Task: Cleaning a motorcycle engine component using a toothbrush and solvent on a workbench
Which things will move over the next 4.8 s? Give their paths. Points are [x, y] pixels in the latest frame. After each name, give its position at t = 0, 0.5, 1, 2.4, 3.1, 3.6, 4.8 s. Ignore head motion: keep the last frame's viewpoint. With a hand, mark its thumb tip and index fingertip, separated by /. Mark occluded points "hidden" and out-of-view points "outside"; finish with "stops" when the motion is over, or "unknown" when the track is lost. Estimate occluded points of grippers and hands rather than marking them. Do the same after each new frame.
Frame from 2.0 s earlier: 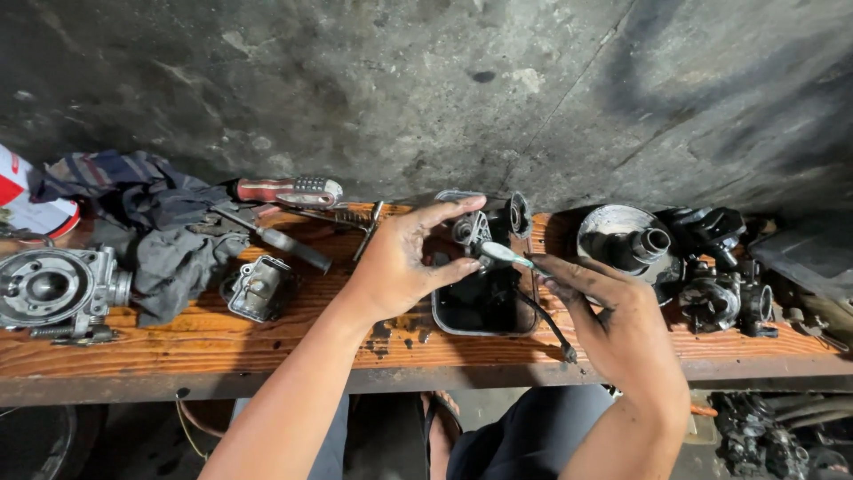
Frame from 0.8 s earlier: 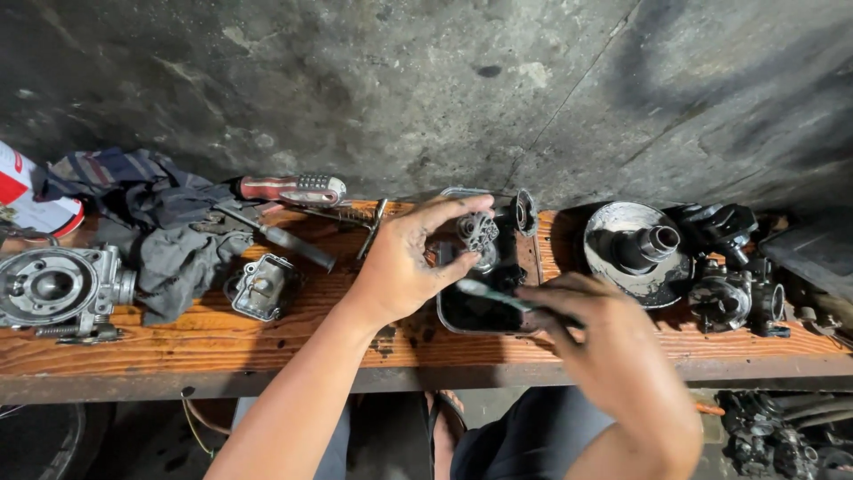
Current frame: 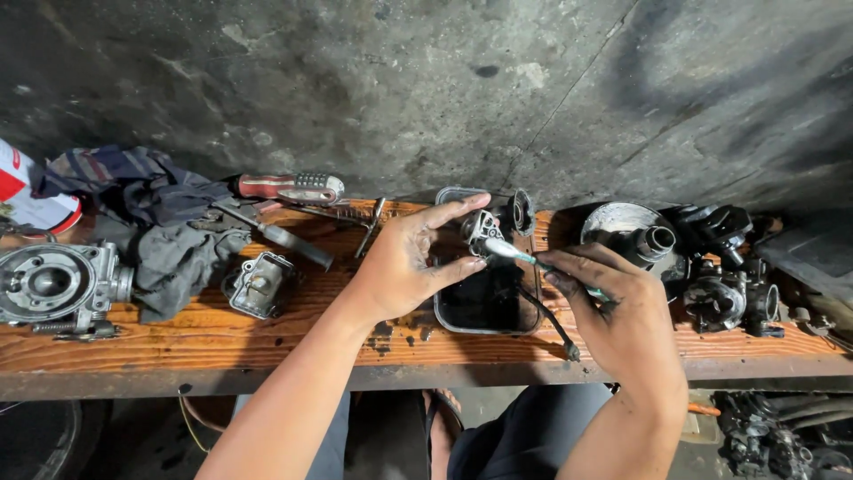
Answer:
green and white toothbrush: [544, 269] [538, 257] [545, 254] [555, 252] [544, 255] [553, 245] [558, 283]
left hand: [479, 264]/[483, 199] [477, 267]/[471, 196] [478, 261]/[482, 197] [481, 270]/[483, 220] [482, 270]/[489, 218] [475, 278]/[480, 234] [476, 256]/[481, 212]
right hand: [560, 278]/[544, 255] [544, 259]/[532, 250] [557, 265]/[543, 244] [565, 262]/[553, 238] [563, 268]/[543, 238] [561, 247]/[550, 236] [577, 305]/[561, 271]

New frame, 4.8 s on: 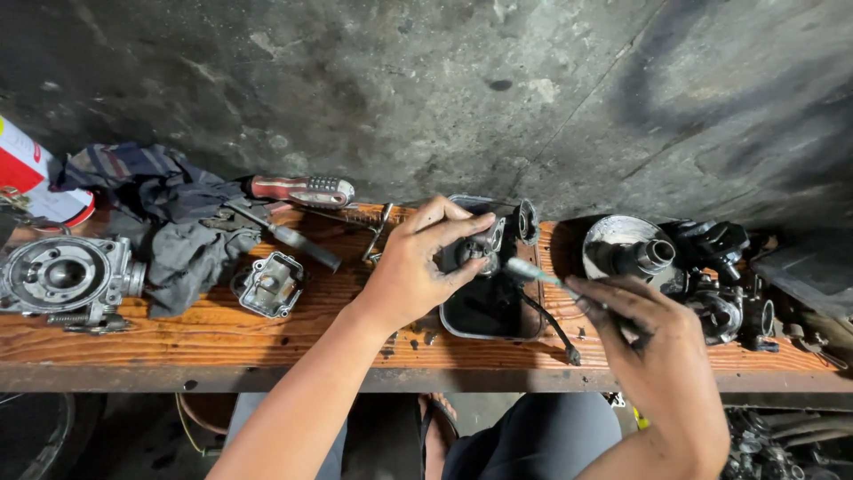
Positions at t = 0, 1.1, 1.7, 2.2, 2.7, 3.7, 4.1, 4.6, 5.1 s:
green and white toothbrush: [565, 288] [545, 258] [537, 254] [558, 250] [544, 264] [577, 283] [534, 274] [543, 264] [539, 265]
small silver metal valve housing: [482, 245] [485, 250] [475, 244] [481, 238] [467, 237] [471, 245] stops
left hand: [485, 260]/[492, 216] [477, 264]/[483, 228] [474, 258]/[472, 223] [478, 260]/[480, 222] [475, 258]/[475, 214] [482, 258]/[468, 226] [486, 265]/[469, 233] [486, 259]/[461, 237] [483, 260]/[462, 236]
right hand: [583, 310]/[568, 276] [565, 274]/[553, 255] [552, 269]/[541, 252] [566, 267]/[563, 246] [561, 279]/[553, 265] [591, 309]/[579, 276] [551, 292]/[538, 270] [561, 289]/[548, 259] [553, 285]/[543, 258]

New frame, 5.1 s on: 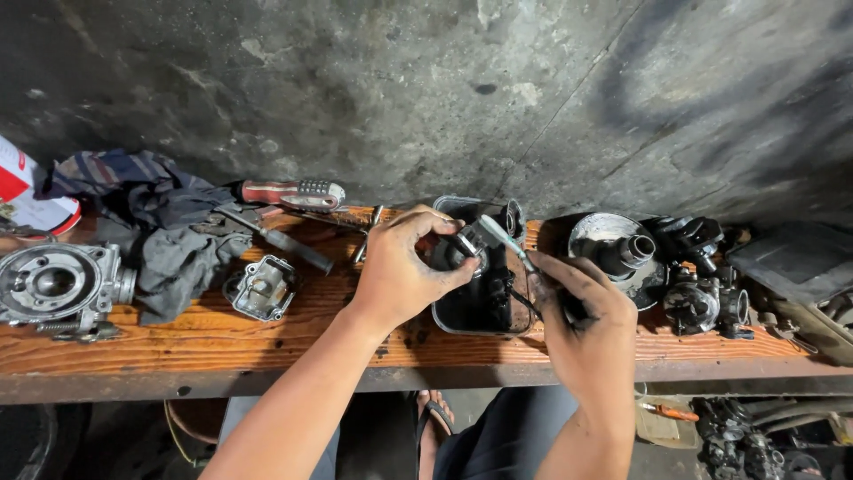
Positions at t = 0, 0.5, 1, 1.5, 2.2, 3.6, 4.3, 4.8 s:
green and white toothbrush: [528, 263] [528, 267] [528, 266] [500, 305] [533, 268] [547, 277] [548, 290] [542, 256]
small silver metal valve housing: [465, 244] [466, 246] [465, 243] [462, 227] [466, 228] [469, 236] [474, 247] [476, 250]
left hand: [474, 259]/[453, 236] [473, 258]/[457, 235] [471, 256]/[460, 228] [472, 247]/[468, 210] [476, 255]/[460, 185] [468, 256]/[475, 210] [470, 265]/[480, 202] [473, 263]/[482, 211]
right hand: [542, 282]/[532, 255] [537, 283]/[530, 261] [540, 282]/[534, 262] [507, 315]/[501, 304] [541, 285]/[540, 270] [554, 289]/[553, 273] [557, 309]/[549, 291] [546, 266]/[545, 254]

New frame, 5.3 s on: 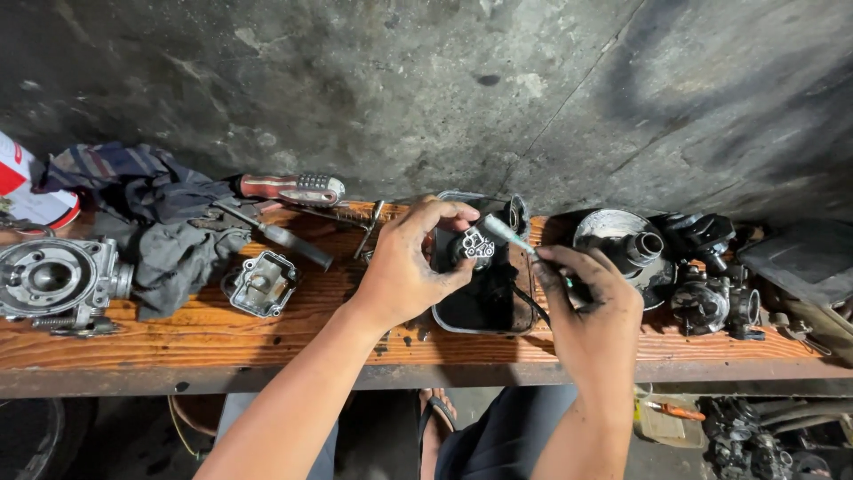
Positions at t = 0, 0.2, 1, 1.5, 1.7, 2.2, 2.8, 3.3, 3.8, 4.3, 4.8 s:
green and white toothbrush: [536, 253] [542, 256] [492, 310] [557, 274] [535, 265] [543, 263] [578, 265] [562, 253] [549, 250] [545, 251] [543, 243]
small silver metal valve housing: [475, 245] [475, 238] [466, 235] [466, 238] [477, 247] [474, 246] [477, 252] [465, 252] [484, 259] stops
left hand: [469, 257]/[476, 216] [467, 257]/[473, 211] [465, 257]/[475, 214] [472, 262]/[476, 211] [473, 270]/[480, 222] [471, 267]/[457, 216] [465, 267]/[496, 240] [461, 278]/[490, 235] [478, 282]/[508, 239] [500, 287]/[512, 244] [494, 283]/[513, 240]
right hand: [540, 267]/[538, 253] [550, 268]/[546, 252] [502, 314]/[491, 308] [557, 286]/[556, 269] [535, 273]/[530, 259] [548, 266]/[539, 258] [581, 280]/[581, 262] [567, 269]/[566, 254] [552, 269]/[550, 244] [546, 266]/[545, 241] [545, 262]/[550, 236]

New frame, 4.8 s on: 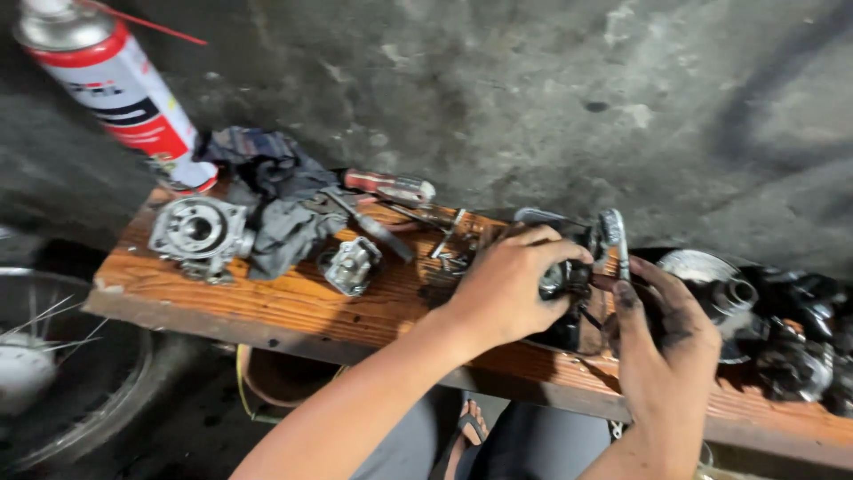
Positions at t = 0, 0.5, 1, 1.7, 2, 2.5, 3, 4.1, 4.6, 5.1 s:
green and white toothbrush: [622, 269] [578, 248] [618, 265] [604, 272] [615, 281] [563, 309] [562, 312] [616, 298] [611, 288] [628, 295]
small silver metal valve housing: [562, 279] [530, 265] [557, 275] [317, 300] [317, 290] stops
reddish-brown carburetor float: hidden hidden hidden [492, 259] [492, 259] [492, 259] [493, 256] [537, 252] [553, 257] [541, 254]
left hand: [566, 300]/[592, 262] [533, 283]/[531, 260] [555, 304]/[571, 254] [330, 319]/[306, 280] [319, 314]/[295, 273] [482, 303]/[484, 258] [489, 279]/[505, 238] [552, 279]/[548, 224] [566, 293]/[566, 234] [554, 287]/[550, 227]
right hand: [622, 288]/[630, 264] [579, 262]/[589, 243] [615, 269]/[619, 258] [606, 291]/[612, 270] [613, 293]/[617, 275] [572, 323]/[565, 310] [572, 320]/[562, 320] [627, 314]/[618, 294] [617, 300]/[612, 283] [630, 307]/[625, 287]

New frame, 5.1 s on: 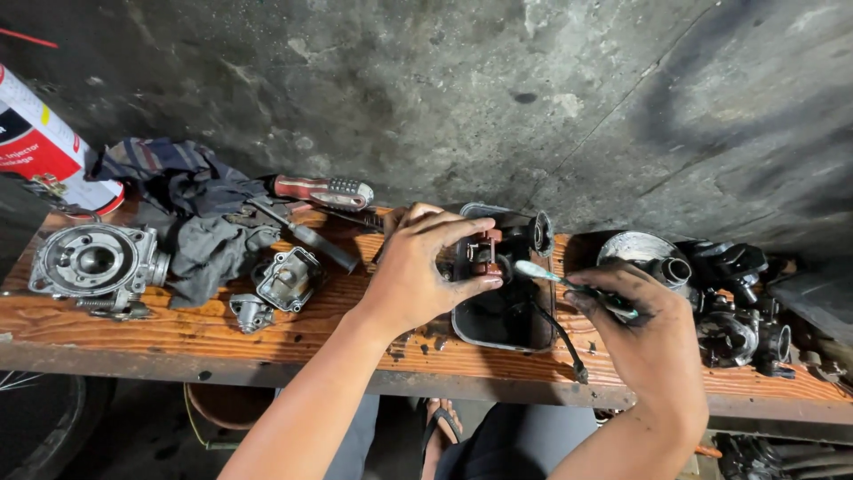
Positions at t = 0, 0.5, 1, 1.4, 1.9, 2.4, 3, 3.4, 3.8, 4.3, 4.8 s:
green and white toothbrush: [573, 287] [562, 265] [567, 260] [538, 313] [579, 301] [539, 278] [560, 271] [542, 286] [560, 296] [569, 290] [558, 314]
reddish-brown carburetor float: [485, 253] [493, 263] [492, 264] [487, 258] [492, 262] [492, 271] [492, 264] [491, 265] [492, 263] [488, 260] [487, 254]
left hand: [500, 286]/[491, 224] [501, 297]/[498, 240] [502, 298]/[498, 241] [502, 284]/[503, 233] [498, 289]/[492, 241] [503, 289]/[499, 245] [501, 288]/[498, 240] [496, 289]/[500, 240] [494, 293]/[500, 233] [498, 289]/[498, 230] [496, 280]/[494, 226]
right hand: [576, 298]/[570, 279] [558, 272]/[557, 261] [563, 266]/[562, 256] [538, 320]/[529, 308] [579, 320]/[579, 294] [545, 291]/[543, 277] [561, 282]/[563, 268] [542, 299]/[543, 284] [563, 313]/[560, 298] [574, 304]/[572, 286] [561, 328]/[557, 305]

